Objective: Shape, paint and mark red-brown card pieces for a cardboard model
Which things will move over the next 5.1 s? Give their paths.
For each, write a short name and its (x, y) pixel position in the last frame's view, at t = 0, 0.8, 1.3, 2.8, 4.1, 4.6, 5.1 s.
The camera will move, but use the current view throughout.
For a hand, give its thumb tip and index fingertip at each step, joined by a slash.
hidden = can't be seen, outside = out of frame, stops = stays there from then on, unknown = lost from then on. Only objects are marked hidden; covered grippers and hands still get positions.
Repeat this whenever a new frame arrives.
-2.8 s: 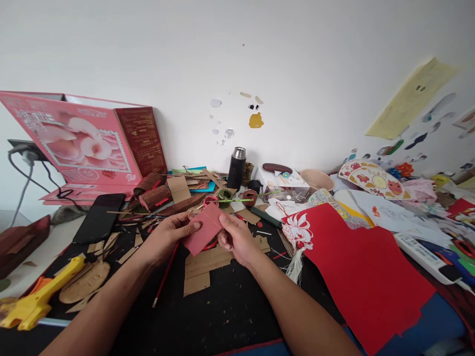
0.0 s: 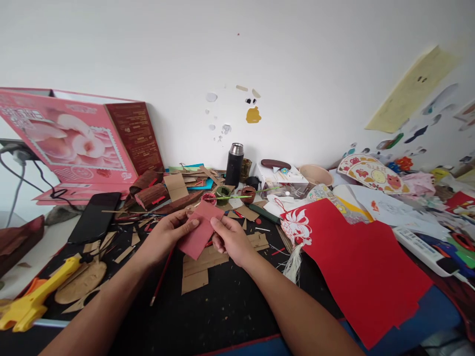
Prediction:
red-painted cardboard piece with plain brown back: (200, 228) (205, 223) (205, 221) (212, 218) (215, 212) (214, 213) (213, 218)
left hand: (204, 222)/(204, 219) (206, 228)/(209, 217) (207, 231)/(207, 221) (207, 233)/(206, 223) (205, 228)/(204, 222) (202, 224)/(203, 219) (200, 219)/(198, 222)
right hand: (211, 217)/(209, 228) (218, 211)/(221, 225) (212, 216)/(209, 222) (213, 216)/(215, 229) (208, 221)/(212, 228) stops

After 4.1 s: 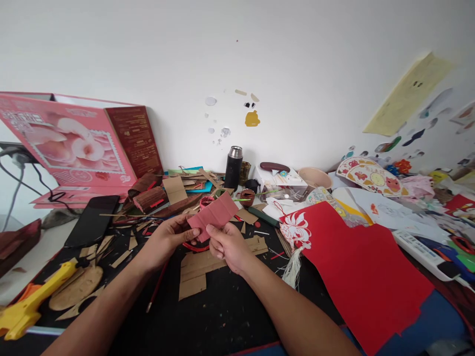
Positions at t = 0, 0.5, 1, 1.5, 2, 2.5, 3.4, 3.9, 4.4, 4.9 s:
red-painted cardboard piece with plain brown back: (213, 216) (212, 217) (211, 222) (210, 223) (210, 223) (208, 216) (210, 211) (209, 212) (208, 215) (202, 223)
left hand: (203, 232)/(202, 226) (200, 228)/(201, 223) (198, 223)/(196, 225) (202, 228)/(204, 226) (202, 231)/(203, 230) (200, 224)/(201, 221) (201, 221)/(198, 223) (202, 221)/(197, 225) (200, 218)/(194, 226) (200, 218)/(192, 227)

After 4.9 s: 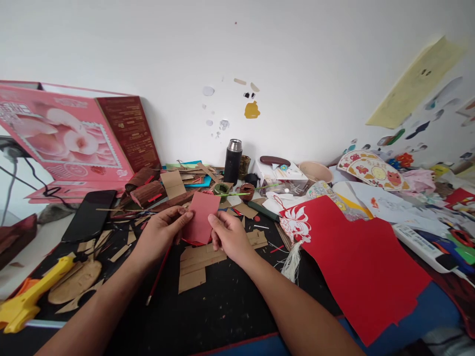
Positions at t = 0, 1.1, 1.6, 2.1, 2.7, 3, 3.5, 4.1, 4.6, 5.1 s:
red-painted cardboard piece with plain brown back: (201, 218) (196, 233) (196, 237) (196, 236) (199, 241) (197, 240) (197, 246) (196, 248) (188, 243) (183, 220)
left hand: (198, 212)/(191, 221) (197, 216)/(194, 221) (190, 218)/(198, 219) (194, 213)/(199, 215) (196, 219)/(194, 226) (196, 215)/(198, 220) (193, 215)/(195, 217) (193, 222)/(212, 220) (182, 219)/(205, 213) (158, 202)/(176, 195)

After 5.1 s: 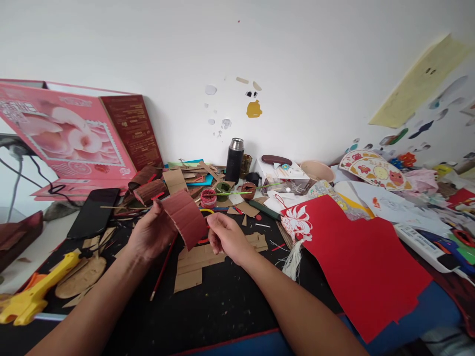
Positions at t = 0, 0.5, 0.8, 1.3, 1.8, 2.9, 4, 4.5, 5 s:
red-painted cardboard piece with plain brown back: (186, 218) (187, 207) (191, 209) (200, 205) (203, 204) (195, 214) (197, 209) (201, 212) (202, 212)
left hand: (162, 200)/(179, 193) (160, 200)/(168, 182) (167, 195)/(173, 190) (182, 205)/(179, 203) (182, 203)/(179, 203) (181, 214)/(179, 212) (178, 203)/(177, 207) (184, 207)/(185, 211) (188, 209)/(184, 217)
right hand: (206, 214)/(206, 226) (210, 212)/(215, 226) (215, 209)/(222, 221) (225, 200)/(226, 216) (229, 198)/(228, 218) (215, 210)/(220, 226) (222, 204)/(226, 220) (224, 206)/(230, 225) (223, 208)/(228, 223)

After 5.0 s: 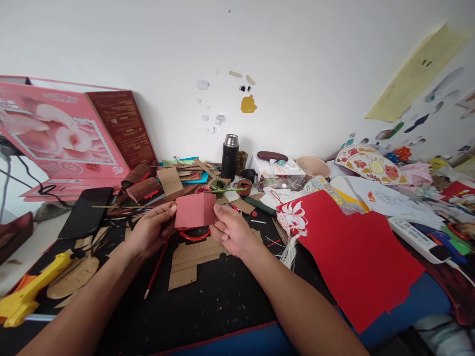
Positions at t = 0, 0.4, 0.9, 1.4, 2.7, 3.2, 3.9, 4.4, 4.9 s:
red-painted cardboard piece with plain brown back: (195, 210) (193, 207) (191, 206) (192, 210) (193, 208) (192, 210) (192, 207) (164, 184) (178, 216)
left hand: (181, 206)/(178, 215) (175, 204)/(173, 208) (172, 200)/(163, 212) (175, 207)/(173, 210) (177, 203)/(174, 210) (178, 203)/(176, 210) (170, 199)/(164, 207) (151, 189)/(142, 192) (160, 217)/(152, 218)
right hand: (215, 205)/(221, 220) (215, 202)/(224, 219) (214, 200)/(222, 219) (211, 203)/(221, 219) (212, 201)/(221, 221) (211, 202)/(220, 221) (216, 199)/(221, 217) (212, 202)/(208, 212) (203, 214)/(206, 206)

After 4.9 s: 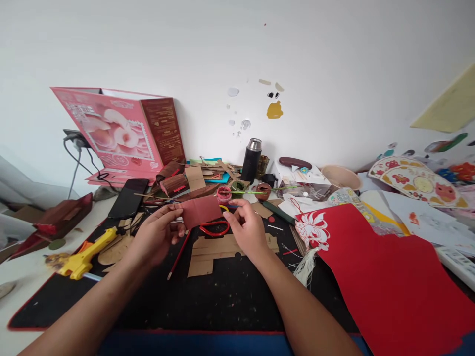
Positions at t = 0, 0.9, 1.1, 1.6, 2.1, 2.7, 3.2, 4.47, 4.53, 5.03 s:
red-painted cardboard piece with plain brown back: (201, 211) (244, 195) (241, 197) (240, 197) (236, 199) (233, 201) (232, 202) (224, 206) stops
scissors with red and yellow handles: (207, 227) (207, 227) (207, 227) (206, 231) (189, 220) (186, 218) stops
left hand: (187, 210)/(180, 209) (216, 225)/(221, 217) (221, 225)/(227, 214) (217, 229)/(228, 219) (195, 221)/(205, 218) (189, 256)/(189, 255) (188, 198)/(187, 190) (203, 195)/(201, 189) (202, 196)/(201, 188) (203, 229)/(212, 216)
right hand: (224, 212)/(226, 205) (239, 198)/(243, 212) (236, 201)/(243, 216) (234, 201)/(241, 216) (230, 203)/(237, 215) (227, 205)/(233, 217) (227, 205)/(232, 218) (221, 210)/(222, 219) (222, 210)/(223, 219) unknown

